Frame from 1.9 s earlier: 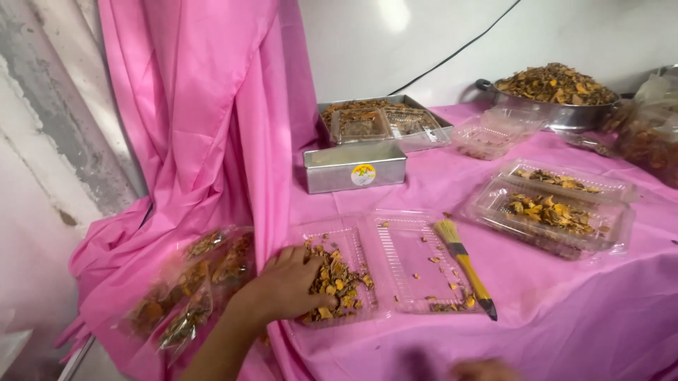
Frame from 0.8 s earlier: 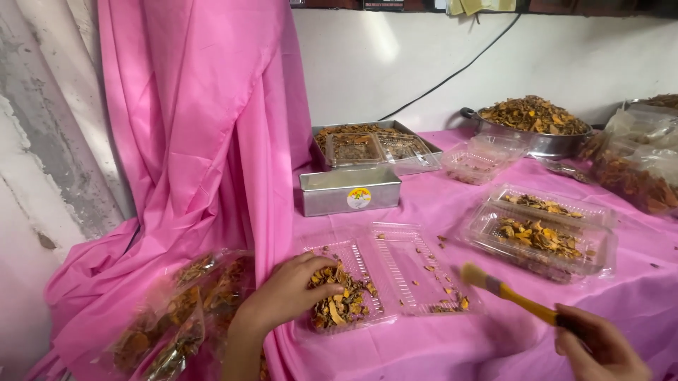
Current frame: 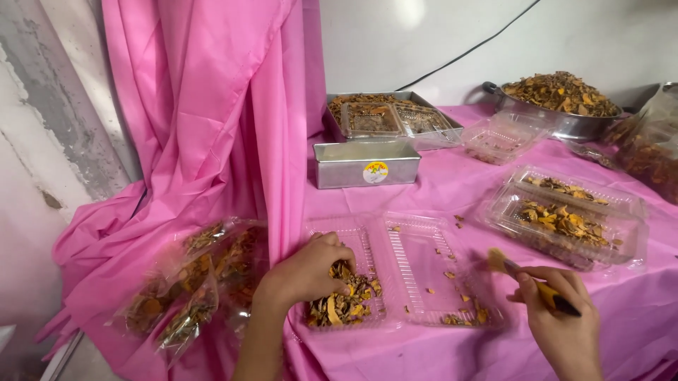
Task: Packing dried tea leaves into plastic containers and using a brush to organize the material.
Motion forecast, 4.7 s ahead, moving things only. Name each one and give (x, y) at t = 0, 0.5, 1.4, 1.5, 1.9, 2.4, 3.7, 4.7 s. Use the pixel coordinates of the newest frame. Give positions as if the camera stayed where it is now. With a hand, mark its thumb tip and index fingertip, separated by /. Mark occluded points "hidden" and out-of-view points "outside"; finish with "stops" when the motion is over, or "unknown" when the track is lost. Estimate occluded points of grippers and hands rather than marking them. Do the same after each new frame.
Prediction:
yellow-handled paintbrush: (533, 283) (480, 293) (524, 295) (524, 299) (498, 310) (479, 307) (526, 316) (458, 297)
pinch of dried tea leaves: (343, 271) (351, 258) (436, 244) (415, 251) (350, 270) (365, 244) hidden (377, 255)
left hand: (346, 294)/(353, 280) (350, 256)/(363, 255) (422, 254)/(433, 246) (393, 259)/(421, 245) (348, 291)/(357, 276) (363, 246)/(369, 240) (343, 273)/(376, 264) (371, 262)/(376, 254)
right hand: (524, 277)/(519, 278) (491, 288)/(474, 283) (553, 313)/(541, 297) (553, 317)/(540, 302) (528, 323)/(507, 308) (507, 315)/(486, 304) (569, 333)/(535, 312) (496, 318)/(473, 303)

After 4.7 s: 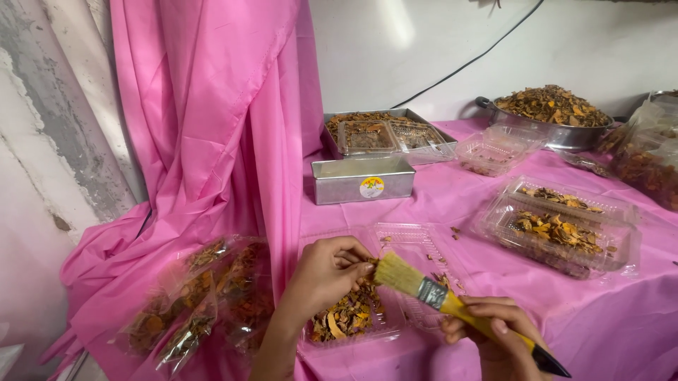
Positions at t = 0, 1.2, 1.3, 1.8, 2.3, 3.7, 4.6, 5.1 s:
yellow-handled paintbrush: (456, 307) (530, 347) (519, 345) (467, 319) (463, 317) (513, 357) (465, 304) (511, 323)
pinch of dried tea leaves: (374, 267) (337, 308) (336, 304) (371, 274) (387, 280) (376, 287) (387, 268) (405, 265)
left hand: (371, 275)/(376, 267) (334, 343)/(343, 315) (329, 337)/(340, 320) (360, 271)/(376, 263) (386, 279)/(389, 278) (384, 286)/(375, 282) (386, 272)/(388, 268) (403, 269)/(408, 263)
right hand: (494, 327)/(471, 313) (581, 361)/(546, 349) (572, 360)/(538, 350) (517, 337)/(484, 323) (512, 339)/(482, 325) (507, 367)/(576, 359) (510, 325)/(482, 310) (570, 345)/(532, 335)

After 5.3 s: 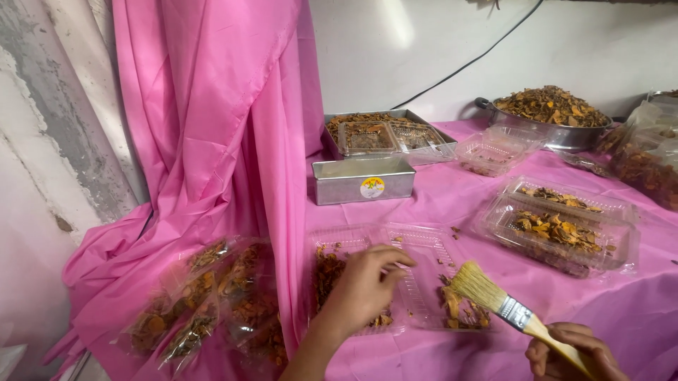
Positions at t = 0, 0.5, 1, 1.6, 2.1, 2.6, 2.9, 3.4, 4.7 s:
yellow-handled paintbrush: (535, 327) (465, 318) (452, 312) (518, 328) (518, 341) (484, 326) (469, 323) (498, 299) (514, 338)
pinch of dried tea leaves: (397, 266) (372, 273) (376, 268) (403, 260) (356, 283) (382, 278) (394, 267) (402, 262) (340, 268)
left hand: (404, 273)/(418, 264) (378, 284)/(379, 275) (376, 276)/(385, 274) (404, 266)/(407, 269) (364, 295)/(364, 283) (384, 279)/(386, 278) (392, 271)/(394, 270) (401, 268)/(400, 271) (332, 275)/(343, 274)
right hand: (595, 356)/(558, 335) (505, 327)/(476, 320) (495, 322)/(463, 311) (578, 352)/(537, 335) (576, 358)/(535, 345) (532, 341)/(500, 331) (522, 335)/(489, 327) (538, 334)/(515, 307) (574, 365)/(532, 351)

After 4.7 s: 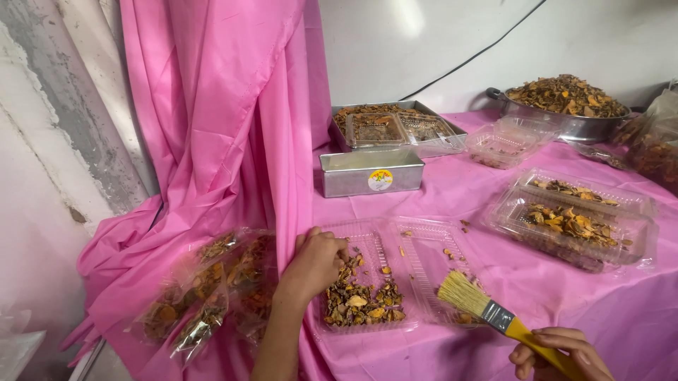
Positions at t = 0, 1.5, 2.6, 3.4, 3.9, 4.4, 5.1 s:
yellow-handled paintbrush: (519, 330) (523, 328) (511, 338) (498, 317) (541, 343) (513, 343) (505, 347)
pinch of dried tea leaves: (344, 259) (436, 281) (358, 286) (414, 266) (398, 287) (384, 305) (382, 301)
left hand: (336, 266)/(347, 265) (433, 290)/(440, 280) (350, 290)/(357, 298) (415, 275)/(417, 267) (434, 285)/(438, 271) (374, 309)/(387, 316) (377, 317)/(382, 309)
right hand: (580, 357)/(537, 343) (581, 360)/(544, 336) (569, 359)/(534, 345) (551, 358)/(518, 329) (603, 376)/(567, 355) (572, 367)/(536, 350) (565, 367)/(528, 353)

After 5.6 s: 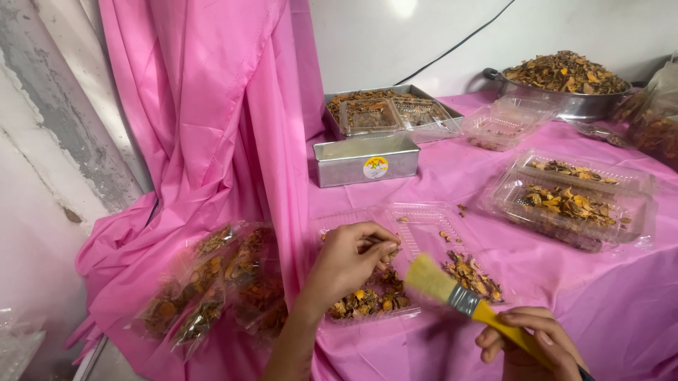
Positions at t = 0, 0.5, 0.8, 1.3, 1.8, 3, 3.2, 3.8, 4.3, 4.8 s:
yellow-handled paintbrush: (485, 314) (489, 308) (544, 308) (543, 325) (533, 329) (517, 332) (516, 333) (492, 325) (474, 294) (486, 302)
pinch of dried tea leaves: (391, 251) (411, 251) (418, 253) (351, 288) (368, 272) (355, 277) (359, 279) (380, 245) (386, 247) (405, 249)
left hand: (394, 251)/(399, 245) (411, 257)/(416, 251) (422, 258)/(425, 249) (352, 311)/(366, 283) (364, 277)/(376, 280) (346, 292)/(371, 266) (340, 298)/(377, 278) (382, 252)/(384, 245) (387, 256)/(388, 246) (407, 255)/(409, 246)
right hand: (538, 339)/(507, 323) (537, 341)/(510, 319) (603, 344)/(565, 317) (610, 359)/(568, 333) (592, 355)/(556, 337) (575, 353)/(542, 337) (575, 355)/(541, 336) (545, 345)/(513, 333) (528, 316)/(495, 299) (550, 328)/(511, 308)

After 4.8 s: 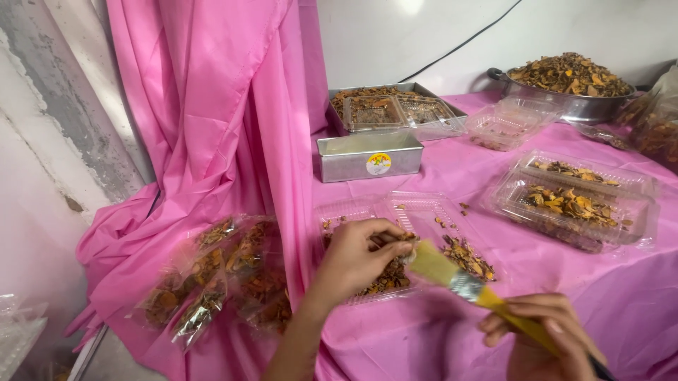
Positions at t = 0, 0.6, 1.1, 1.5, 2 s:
yellow-handled paintbrush: (490, 300) (549, 322) (528, 326) (496, 319) (483, 309)
pinch of dried tea leaves: (410, 244) (353, 260) (373, 269) (379, 247) (378, 252)
left hand: (412, 251)/(414, 242) (353, 286)/(365, 248) (368, 286)/(373, 281) (384, 259)/(385, 248) (377, 262)/(382, 249)
right hand: (554, 326)/(515, 306) (614, 354)/(571, 331) (589, 354)/(552, 338) (553, 338)/(516, 328) (538, 325)/(501, 316)

